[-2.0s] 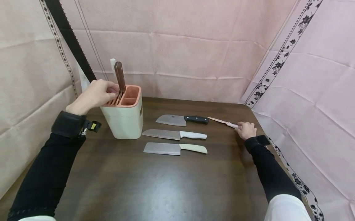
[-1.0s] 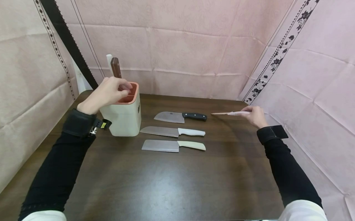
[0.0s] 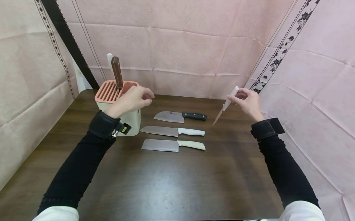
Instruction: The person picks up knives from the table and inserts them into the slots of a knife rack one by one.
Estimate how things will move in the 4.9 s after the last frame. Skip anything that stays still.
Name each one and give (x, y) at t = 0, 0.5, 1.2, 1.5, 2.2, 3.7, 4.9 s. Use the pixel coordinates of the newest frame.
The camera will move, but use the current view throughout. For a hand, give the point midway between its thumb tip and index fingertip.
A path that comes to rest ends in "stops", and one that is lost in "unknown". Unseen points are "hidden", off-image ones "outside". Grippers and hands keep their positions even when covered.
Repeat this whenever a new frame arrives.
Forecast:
small paring knife with pale pink handle: (226, 106) (217, 105) (202, 105) (198, 106) (189, 107) (177, 104) (144, 83)
left hand: (150, 99) (154, 102) (158, 103) (159, 103) (166, 106) (178, 107) (143, 72)
right hand: (230, 95) (220, 93) (203, 93) (197, 95) (187, 97) (177, 97) (183, 98)

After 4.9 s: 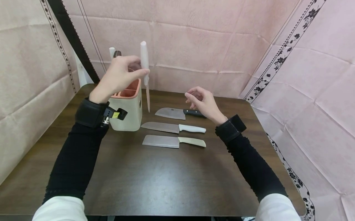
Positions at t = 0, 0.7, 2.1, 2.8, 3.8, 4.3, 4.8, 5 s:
small paring knife with pale pink handle: (146, 79) (118, 57) (105, 73) (110, 85) (109, 84) (107, 85) (104, 82) (104, 82)
left hand: (145, 68) (112, 45) (107, 66) (111, 81) (110, 80) (109, 80) (108, 86) (108, 86)
right hand: (185, 95) (187, 99) (188, 102) (190, 104) (191, 106) (193, 107) (196, 135) (197, 144)

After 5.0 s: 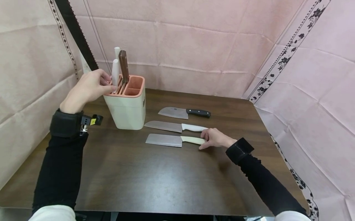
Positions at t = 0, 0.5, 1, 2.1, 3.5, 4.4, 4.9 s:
cleaver with pale green handle: (177, 141) (181, 139) (188, 128) (190, 113) (183, 113) (184, 114) (177, 107)
left hand: (113, 85) (123, 93) (139, 96) (166, 98) (186, 98) (184, 98) (184, 93)
right hand: (200, 143) (203, 139) (210, 119) (196, 91) (185, 88) (184, 88) (181, 80)

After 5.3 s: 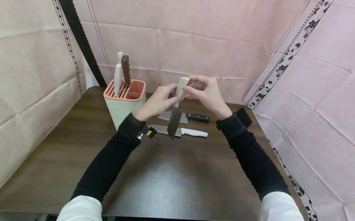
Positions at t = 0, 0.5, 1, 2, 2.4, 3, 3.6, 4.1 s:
cleaver with pale green handle: (176, 110) (162, 104) (146, 97) (111, 74) (99, 62) (96, 47) (103, 46) (105, 48)
left hand: (182, 94) (167, 88) (149, 80) (109, 52) (94, 36) (91, 17) (97, 19) (99, 21)
right hand: (184, 84) (193, 89) (197, 95) (199, 99) (199, 100) (200, 102) (203, 104) (204, 106)

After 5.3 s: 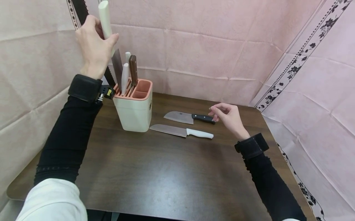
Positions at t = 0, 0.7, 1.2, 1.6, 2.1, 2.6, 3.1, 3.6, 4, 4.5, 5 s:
cleaver with pale green handle: (114, 50) (117, 63) (117, 70) (118, 73) (119, 76) (120, 78) (121, 79) (121, 77) (121, 74) stops
left hand: (108, 27) (112, 42) (114, 50) (116, 56) (118, 62) (119, 67) (119, 69) (119, 70) (120, 71) (119, 76) (116, 77)
right hand: (210, 109) (210, 111) (210, 111) (210, 112) (210, 112) (210, 113) (210, 113) (211, 115) (210, 125) (204, 135) (205, 136)

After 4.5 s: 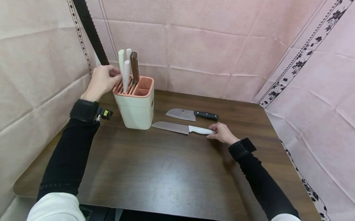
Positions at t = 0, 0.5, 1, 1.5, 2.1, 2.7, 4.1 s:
santoku knife with white handle: (184, 129) (186, 129) (192, 124) (197, 115) (209, 112) (206, 110) (196, 108)
left hand: (120, 73) (117, 75) (116, 81) (116, 83) (121, 86) (140, 86) (155, 91)
right hand: (207, 133) (207, 134) (216, 125) (221, 107) (220, 87) (215, 83) (202, 80)

